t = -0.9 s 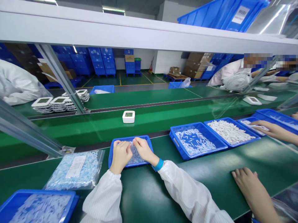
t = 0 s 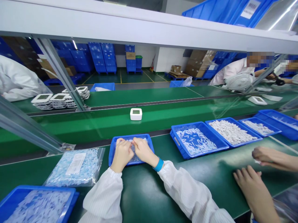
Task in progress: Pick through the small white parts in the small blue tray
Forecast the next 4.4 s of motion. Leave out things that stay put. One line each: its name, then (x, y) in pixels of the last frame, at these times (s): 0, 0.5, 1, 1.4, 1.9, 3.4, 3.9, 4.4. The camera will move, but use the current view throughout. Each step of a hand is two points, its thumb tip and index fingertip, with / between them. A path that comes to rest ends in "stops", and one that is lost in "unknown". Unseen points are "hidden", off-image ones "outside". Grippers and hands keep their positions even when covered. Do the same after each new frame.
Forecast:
left hand: (128, 146)/(131, 150) (128, 146)/(132, 150) (129, 145)/(133, 147) (130, 143)/(133, 146) (126, 142)/(130, 137) (130, 142)/(132, 142) stops
right hand: (134, 142)/(134, 147) (133, 142)/(133, 147) (135, 137)/(135, 145) (133, 139)/(135, 146) (196, 135)/(194, 138) (135, 140)/(135, 140) (133, 142)/(133, 142) (133, 138)/(134, 143)

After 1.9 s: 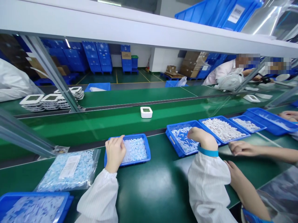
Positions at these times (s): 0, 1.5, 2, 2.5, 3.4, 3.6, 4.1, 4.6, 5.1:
left hand: (122, 142)/(125, 137) (126, 142)/(128, 143) (126, 142)/(129, 142) (128, 143)/(129, 143) (127, 143)/(129, 144) (125, 143)/(128, 146) (124, 145)/(128, 147) (125, 143)/(129, 145) (126, 142)/(129, 144)
right hand: (189, 134)/(188, 136) (131, 140)/(130, 140) (128, 142)/(129, 142) (129, 138)/(129, 143) (129, 139)/(132, 143) (130, 142)/(131, 145) (132, 145)/(129, 147) (130, 141)/(131, 145) (131, 141)/(131, 144)

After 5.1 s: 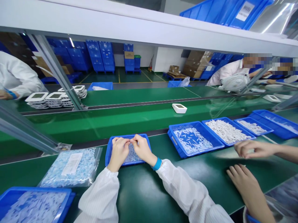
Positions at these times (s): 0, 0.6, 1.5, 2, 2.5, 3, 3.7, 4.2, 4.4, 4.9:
small white plastic part: (130, 141) (129, 140) (128, 141) (130, 141) (130, 141) (130, 140) (138, 141) hidden hidden hidden
left hand: (128, 141)/(131, 143) (127, 141)/(131, 141) (124, 141)/(128, 142) (124, 145)/(130, 145) (125, 144)/(130, 146) (128, 142)/(131, 143) (135, 145)/(137, 145) (126, 145)/(130, 143) (124, 145)/(129, 144) (128, 147)/(131, 147)
right hand: (132, 140)/(132, 144) (130, 138)/(132, 142) (130, 138)/(132, 145) (131, 140)/(132, 146) (130, 140)/(132, 147) (131, 138)/(132, 145) (140, 141)/(142, 147) unknown

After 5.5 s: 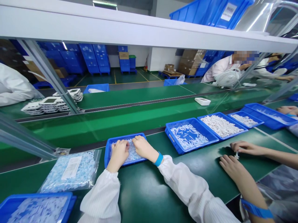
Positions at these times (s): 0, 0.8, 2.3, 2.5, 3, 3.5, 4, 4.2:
left hand: (126, 147)/(129, 147) (126, 140)/(127, 142) (127, 144)/(128, 146) (126, 144)/(127, 147) (126, 145)/(127, 147) (126, 144)/(128, 146) (128, 141)/(129, 142) (128, 141)/(129, 141)
right hand: (136, 144)/(134, 145) (128, 140)/(128, 141) (130, 141)/(132, 145) (131, 143)/(131, 147) (129, 142)/(131, 145) (129, 142)/(130, 146) (130, 138)/(133, 143) (131, 137)/(134, 142)

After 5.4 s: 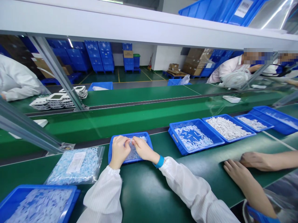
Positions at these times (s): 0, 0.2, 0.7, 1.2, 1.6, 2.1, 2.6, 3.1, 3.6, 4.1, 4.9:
left hand: (127, 141)/(130, 143) (127, 141)/(131, 144) (128, 141)/(131, 145) (128, 141)/(131, 144) (128, 142)/(131, 145) (128, 143)/(132, 146) (128, 142)/(131, 146) (131, 140)/(134, 139) (132, 139)/(132, 133) (127, 140)/(129, 138) (126, 144)/(128, 143)
right hand: (132, 140)/(133, 146) (133, 142)/(133, 146) (133, 141)/(133, 146) (134, 138)/(134, 144) (134, 140)/(134, 146) (133, 140)/(134, 146) (133, 141)/(133, 147) (134, 137)/(135, 144) (197, 125)/(200, 133) (139, 141)/(144, 146) (139, 143)/(140, 146)

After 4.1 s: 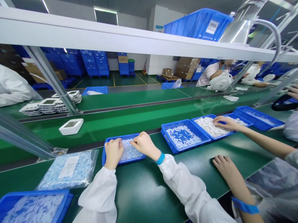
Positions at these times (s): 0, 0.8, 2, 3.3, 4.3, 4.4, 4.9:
left hand: (120, 141)/(122, 139) (120, 145)/(122, 144) (121, 146)/(125, 144) stops
right hand: (131, 141)/(136, 146) (132, 143)/(132, 147) (134, 145)/(131, 146) (132, 145)/(130, 147) (128, 142)/(125, 144) (127, 140)/(124, 141) (128, 142)/(125, 141)

